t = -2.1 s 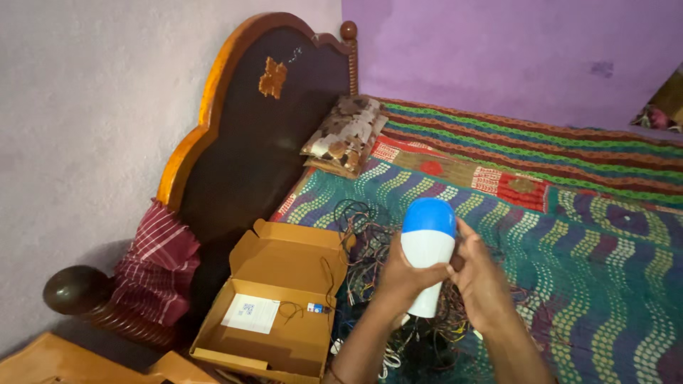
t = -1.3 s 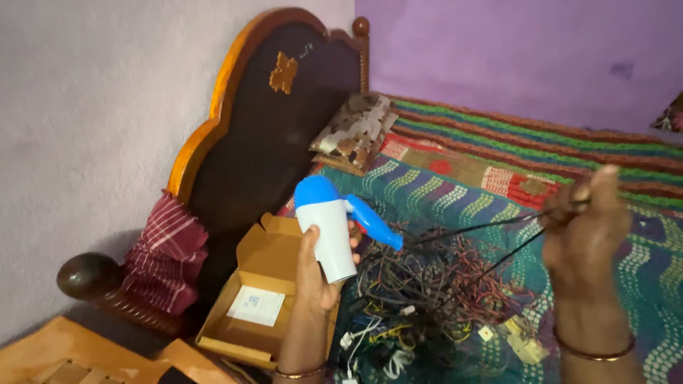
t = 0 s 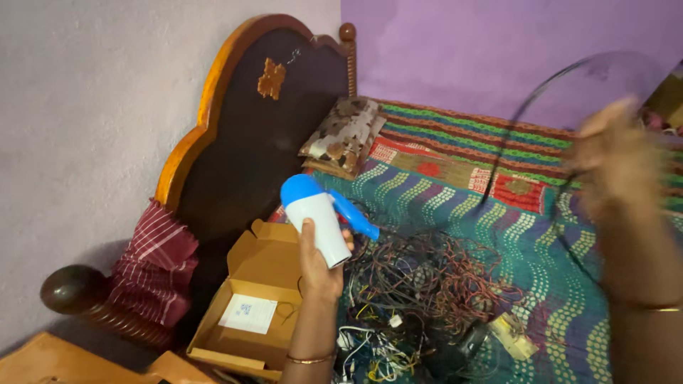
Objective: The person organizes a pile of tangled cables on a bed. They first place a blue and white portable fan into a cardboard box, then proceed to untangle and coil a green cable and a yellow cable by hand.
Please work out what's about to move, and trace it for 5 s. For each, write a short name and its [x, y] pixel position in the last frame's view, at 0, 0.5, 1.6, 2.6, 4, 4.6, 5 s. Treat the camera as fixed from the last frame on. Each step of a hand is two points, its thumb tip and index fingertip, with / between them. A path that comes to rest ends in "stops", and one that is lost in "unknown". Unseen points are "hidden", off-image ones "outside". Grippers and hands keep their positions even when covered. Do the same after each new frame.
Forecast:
blue and white hair dryer: [316, 219] [370, 218] [420, 284] [405, 253] [439, 301] [384, 267] [345, 294]
left hand: [305, 221]/[324, 210] [361, 223]/[363, 215] [409, 277]/[410, 255] [393, 255]/[390, 242] [403, 255]/[410, 260] [374, 296]/[368, 289] [302, 336]/[292, 324]
right hand: [609, 116]/[577, 140] [479, 295]/[461, 263] [441, 263]/[439, 254] [438, 288]/[440, 279] [448, 257]/[442, 250] [394, 278]/[384, 278] [349, 294]/[346, 298]

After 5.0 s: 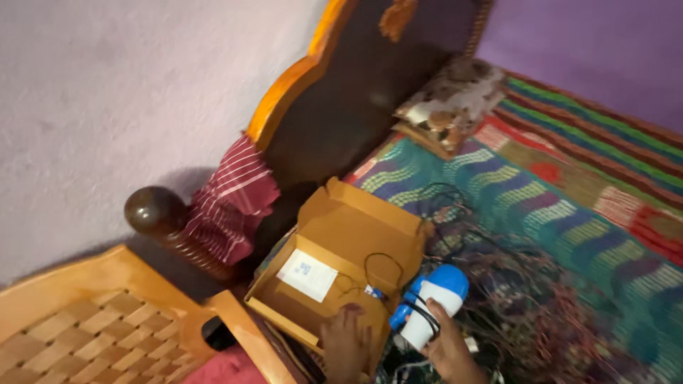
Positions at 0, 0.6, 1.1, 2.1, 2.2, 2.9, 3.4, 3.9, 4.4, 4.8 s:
blue and white hair dryer: [432, 304] [399, 305] [357, 294] [313, 286] [313, 285] [306, 295] stops
green cable: hidden hidden hidden hidden hidden hidden hidden hidden [572, 317] [632, 366]
left hand: [370, 327]/[362, 310] [360, 349]/[354, 342] [312, 311]/[307, 303] [319, 311]/[311, 294] [326, 310]/[320, 291] [366, 327]/[363, 324] [446, 371]/[450, 366] [452, 369]/[453, 355] [551, 367]/[545, 372] [624, 358]/[579, 349]
right hand: [433, 301]/[425, 302] [395, 296]/[391, 301] [352, 289]/[356, 297] [348, 330]/[348, 315] [351, 333]/[349, 323] [465, 323]/[458, 317] outside [476, 383]/outside [660, 335]/[640, 338] [650, 382]/[640, 377]

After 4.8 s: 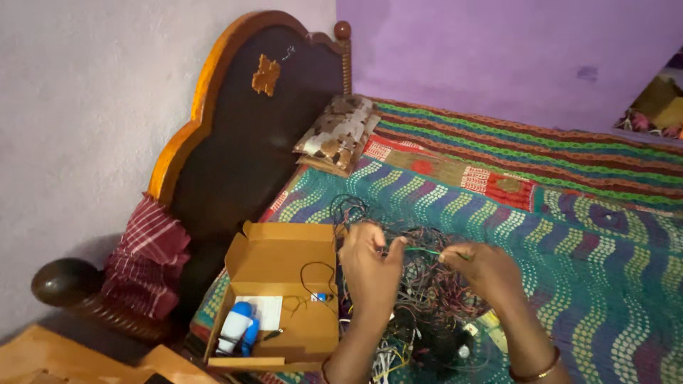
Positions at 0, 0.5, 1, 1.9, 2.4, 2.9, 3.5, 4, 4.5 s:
green cable: [420, 251] [450, 245] [431, 303] [450, 261] [451, 259] [481, 264] [415, 267] [404, 288] [405, 284]
left hand: [401, 243]/[378, 247] [416, 271]/[426, 266] [412, 257]/[421, 256] [431, 247]/[441, 254] [423, 255]/[435, 261] [444, 294]/[459, 308] [418, 262]/[424, 256] [388, 258]/[395, 256] [384, 257]/[397, 246]
right hand: [441, 260]/[444, 262] [496, 232]/[488, 234] [451, 328]/[452, 332] [466, 270]/[454, 281] [471, 266]/[462, 270] [538, 225]/[527, 234] [464, 290]/[459, 292] [436, 344]/[439, 343] [449, 341]/[447, 343]

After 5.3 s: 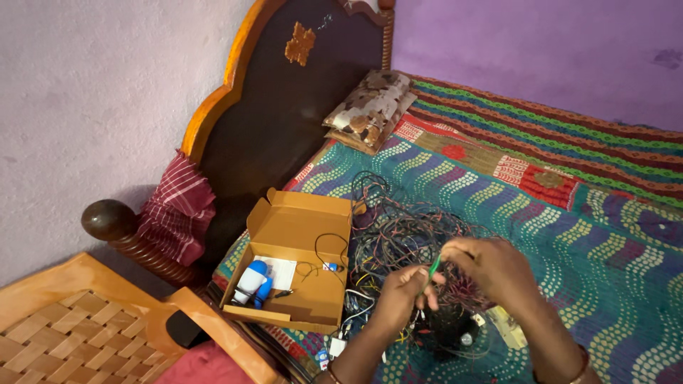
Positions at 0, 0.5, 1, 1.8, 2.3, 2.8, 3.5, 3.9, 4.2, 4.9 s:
green cable: [435, 266] [413, 252] [420, 254] [427, 282] [445, 280] [454, 290] [455, 287] [449, 283] [450, 286] [449, 265]
left hand: [425, 270]/[442, 281] [408, 244]/[422, 248] [416, 250]/[431, 249] [429, 280]/[442, 286] [443, 275]/[449, 271] [441, 285]/[456, 289] [441, 270]/[450, 290] [445, 277]/[441, 268] [445, 275]/[446, 269] [439, 264]/[434, 267]
right hand: [446, 252]/[445, 255] [428, 281]/[427, 281] [430, 282]/[434, 275] [432, 283]/[442, 275] [451, 269]/[455, 268] [463, 266]/[472, 268] [468, 258]/[465, 266] [455, 267]/[450, 275] [451, 276]/[442, 273] [447, 280]/[449, 268]

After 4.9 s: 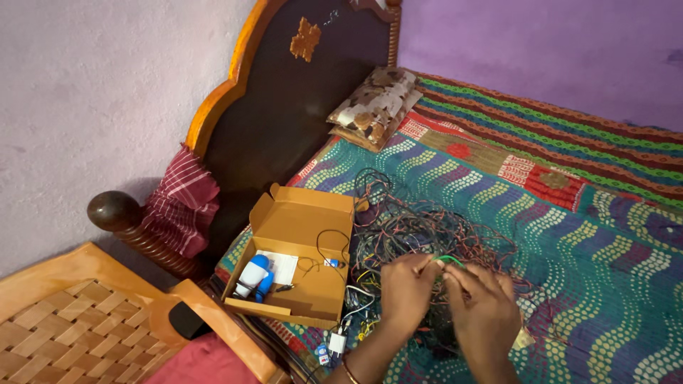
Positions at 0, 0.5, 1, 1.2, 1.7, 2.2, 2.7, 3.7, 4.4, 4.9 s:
green cable: [448, 262] [431, 269] [438, 262] [442, 258] [437, 267] [445, 275] [453, 285] [440, 279] [419, 286] [339, 278]
left hand: [438, 261]/[433, 264] [422, 261]/[422, 257] [426, 260]/[424, 263] [431, 256]/[429, 256] [432, 266]/[436, 259] [444, 282]/[443, 271] [451, 282]/[454, 260] [425, 265]/[425, 262] [412, 274]/[413, 267] [335, 285]/[334, 281]
right hand: [445, 277]/[449, 265] [453, 274]/[447, 272] [438, 277]/[440, 265] [442, 271]/[448, 264] [450, 278]/[446, 275] [457, 263]/[451, 270] [458, 264]/[448, 269] [427, 278]/[434, 258] [425, 264]/[423, 268] [352, 286]/[358, 278]

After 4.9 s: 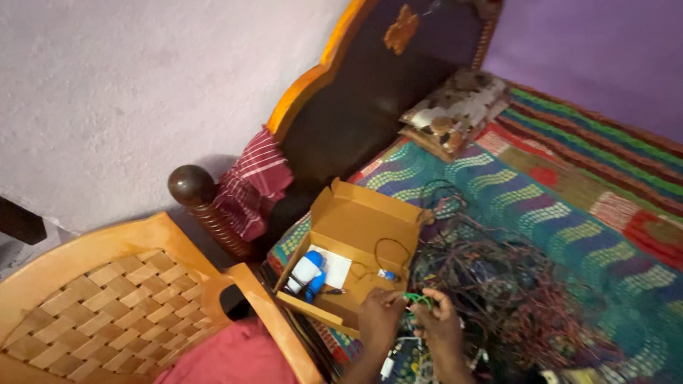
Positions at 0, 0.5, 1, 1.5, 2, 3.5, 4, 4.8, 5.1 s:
green cable: [417, 300] [349, 301] [349, 298] [350, 295] [351, 291] hidden hidden hidden hidden
green cable: hidden hidden hidden hidden hidden [573, 295] [582, 295] [506, 314] [522, 315]
left hand: [403, 301]/[401, 297] [339, 300]/[336, 302] [328, 293]/[328, 297] [340, 297]/[342, 290] [463, 361]/[467, 362] [563, 272]/[557, 284] [503, 280]/[503, 293] [473, 247]/[481, 252] [509, 288]/[506, 281]
right hand: [417, 304]/[421, 295] [358, 316]/[358, 309] [352, 309]/[350, 305] [365, 309]/[367, 304] outside/[487, 383] [592, 304]/[588, 293] outside/[672, 312] [549, 324]/[535, 307] [565, 324]/[557, 311]

